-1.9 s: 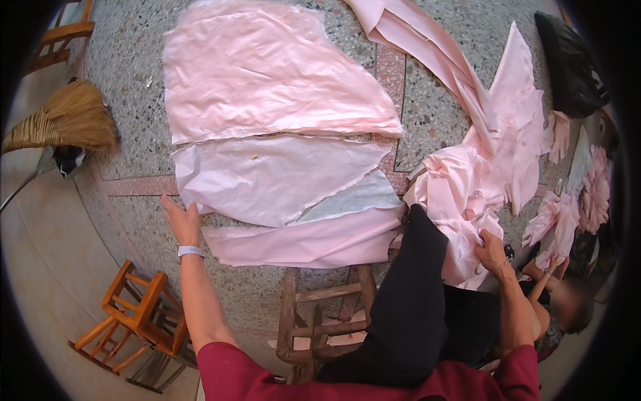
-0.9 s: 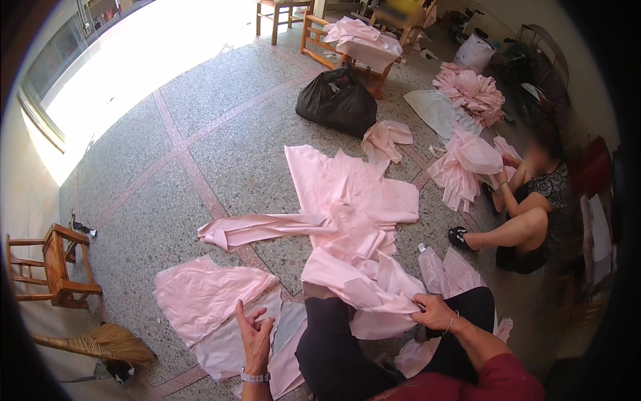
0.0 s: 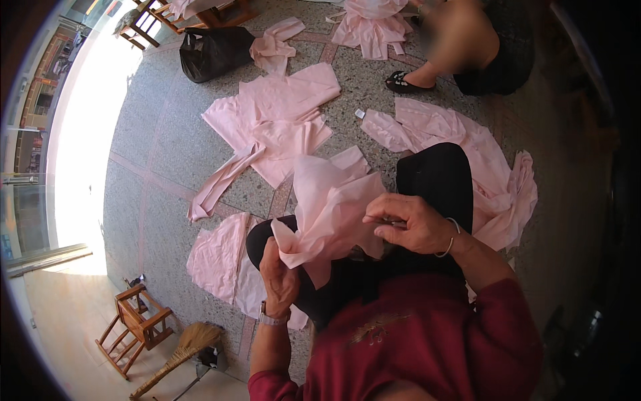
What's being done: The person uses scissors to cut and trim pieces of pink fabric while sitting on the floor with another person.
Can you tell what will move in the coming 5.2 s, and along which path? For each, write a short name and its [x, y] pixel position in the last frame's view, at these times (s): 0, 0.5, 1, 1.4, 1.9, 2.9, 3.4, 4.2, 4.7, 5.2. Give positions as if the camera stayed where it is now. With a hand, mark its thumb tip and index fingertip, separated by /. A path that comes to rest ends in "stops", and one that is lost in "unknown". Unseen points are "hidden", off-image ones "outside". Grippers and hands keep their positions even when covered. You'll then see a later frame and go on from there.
pink fabric piece: [330, 211] [311, 199] [317, 178] [381, 151] [385, 155] [372, 181] [382, 184] [338, 200] [371, 159] [355, 139]
small scissors (thread snips): [386, 221] [370, 196] [360, 144] [450, 128] [434, 192] [395, 201] [397, 210] [362, 174] [433, 109] [505, 99]
left hand: [295, 250]/[294, 244] [264, 233]/[266, 229] [290, 202]/[287, 193] [332, 192]/[326, 187] [345, 196]/[341, 196] [362, 224]/[368, 223] [376, 228]/[370, 224] [334, 197]/[349, 192] [300, 162]/[296, 154] [261, 131]/[271, 112]
right hand: [379, 230]/[371, 219] [363, 205]/[359, 199] [353, 153]/[349, 143] [436, 133]/[440, 121] [434, 202]/[431, 190] [388, 214]/[389, 207] [386, 224]/[380, 217] [371, 198]/[354, 193] [430, 124]/[436, 112] [486, 89]/[490, 65]

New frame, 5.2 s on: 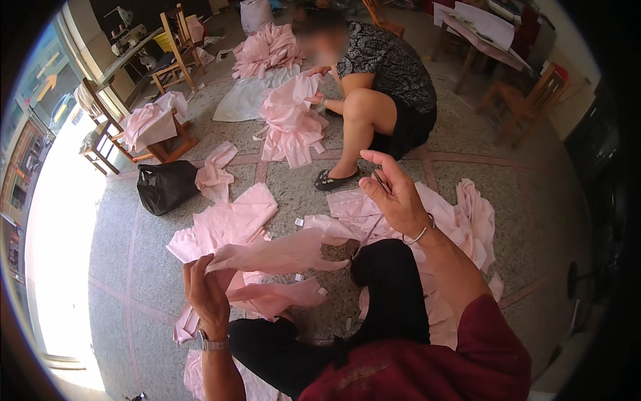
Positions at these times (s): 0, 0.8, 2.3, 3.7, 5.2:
pink fabric piece: [275, 263] [269, 256] [264, 256] [270, 263] [265, 265]
small scissors (thread snips): [382, 181] [352, 246] [364, 251] [350, 241] [371, 262]
thin fabric strip: [369, 236] hidden [341, 262] [327, 245] [348, 261]
left hand: [207, 272]/[210, 258] [248, 267]/[253, 251] [268, 265]/[270, 253] stops
right hand: [360, 185]/[362, 158] [348, 251]/[347, 241] [355, 253]/[358, 248] [344, 245]/[341, 236] [373, 266]/[369, 257]

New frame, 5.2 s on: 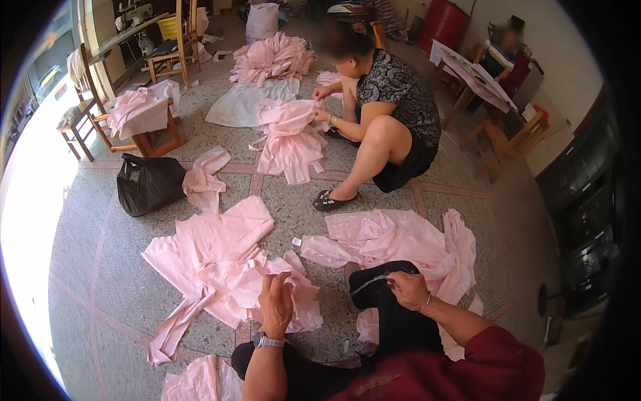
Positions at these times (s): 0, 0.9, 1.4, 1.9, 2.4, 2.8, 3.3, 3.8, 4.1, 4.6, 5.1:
pink fabric piece: [285, 289] [294, 277] [291, 280] [287, 280] [287, 279] [285, 280] [283, 280] [289, 280] stops

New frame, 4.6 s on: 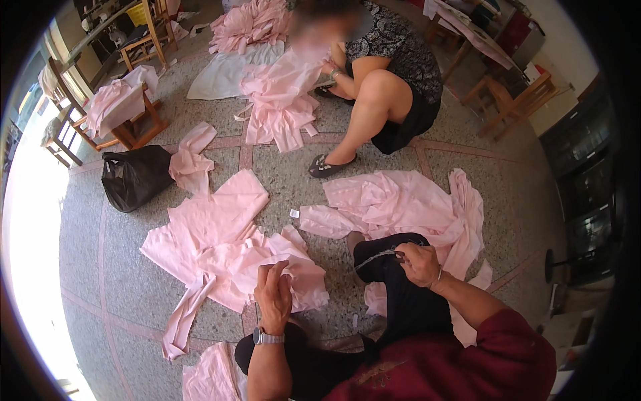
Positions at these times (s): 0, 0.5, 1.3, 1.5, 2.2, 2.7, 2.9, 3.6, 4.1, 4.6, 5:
pink fabric piece: [288, 265] [285, 266] [283, 265] [284, 269] [297, 282] [327, 287] [339, 293] [339, 288] [361, 295] [378, 289] [394, 285]
small scissors (thread snips): [402, 257] [401, 256] [400, 255] [400, 255] [344, 306] [361, 307] [381, 299] [387, 311] [408, 289] [458, 245] [455, 247]
left hand: [283, 275]/[286, 262] [283, 275]/[285, 262] [283, 275]/[284, 263] [282, 277]/[286, 264] [334, 308]/[331, 303] [353, 314]/[349, 311] [351, 319]/[344, 317] [354, 312]/[354, 303] [321, 293]/[321, 282] [338, 308]/[337, 299] [373, 303]/[350, 280]
right hand: [401, 259]/[400, 252] [401, 258]/[400, 251] [401, 258]/[399, 250] [401, 260]/[399, 251] [341, 319]/[333, 300] [367, 312]/[361, 304] [380, 302]/[373, 291] [388, 314]/[379, 308] [401, 288]/[394, 286] [436, 252]/[435, 246] [437, 254]/[438, 251]

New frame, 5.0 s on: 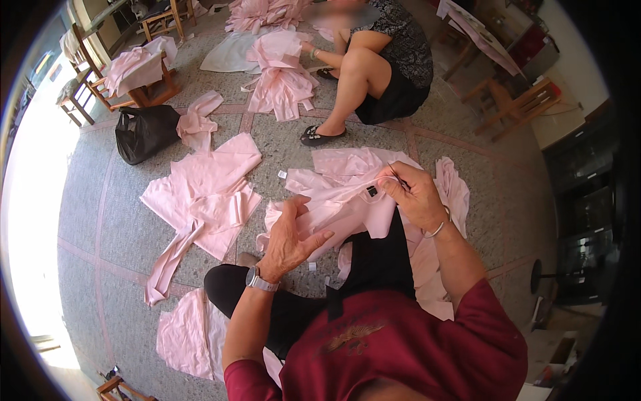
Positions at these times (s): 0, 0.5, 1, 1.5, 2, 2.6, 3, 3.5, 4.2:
pink fabric piece: [340, 206] [333, 232] [324, 237] [331, 220] [336, 213] [331, 177] [318, 166] [320, 168] [295, 159]
small scissors (thread snips): [399, 178] [367, 207] [351, 222] [383, 193] [392, 181] [414, 136] [430, 129] [424, 120] hidden
thin fabric strip: hidden hidden hidden hidden hidden hidden [390, 188] [386, 176] hidden
left hand: [325, 228]/[307, 204] [310, 220]/[313, 203] [301, 221]/[306, 206] [261, 222]/[256, 213] [277, 201]/[276, 200] [259, 170]/[263, 161] [205, 157]/[211, 150] [200, 170]/[207, 154] [333, 210]/[321, 183]
right hand: [380, 181]/[383, 182] [357, 214]/[355, 199] [358, 223]/[355, 219] [387, 196]/[385, 189] [394, 184]/[395, 179] [411, 138]/[415, 133] [423, 129]/[425, 128] [413, 120]/[407, 119] [326, 159]/[325, 151]

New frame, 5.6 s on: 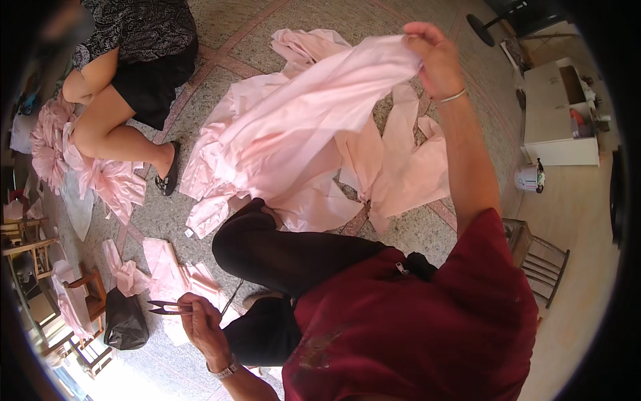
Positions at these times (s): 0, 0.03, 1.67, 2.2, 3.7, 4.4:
pink fabric piece: [306, 120] [314, 116] [256, 141] stops
small scissors (thread snips): [170, 308] [171, 307] [228, 307] [209, 282] [259, 172] [239, 240]
thin fabric strip: [231, 298] [232, 297] hidden hidden [250, 305] [249, 281]
left hand: [193, 300]/[196, 300] [192, 300]/[196, 299] [240, 299]/[243, 292] [243, 288]/[244, 271] [235, 356]/[237, 354] [225, 326]/[224, 325]
right hand: [403, 38]/[404, 30] [420, 33]/[420, 24] [259, 257]/[248, 246] [213, 301]/[223, 302] [259, 186]/[268, 192] [235, 247]/[240, 240]

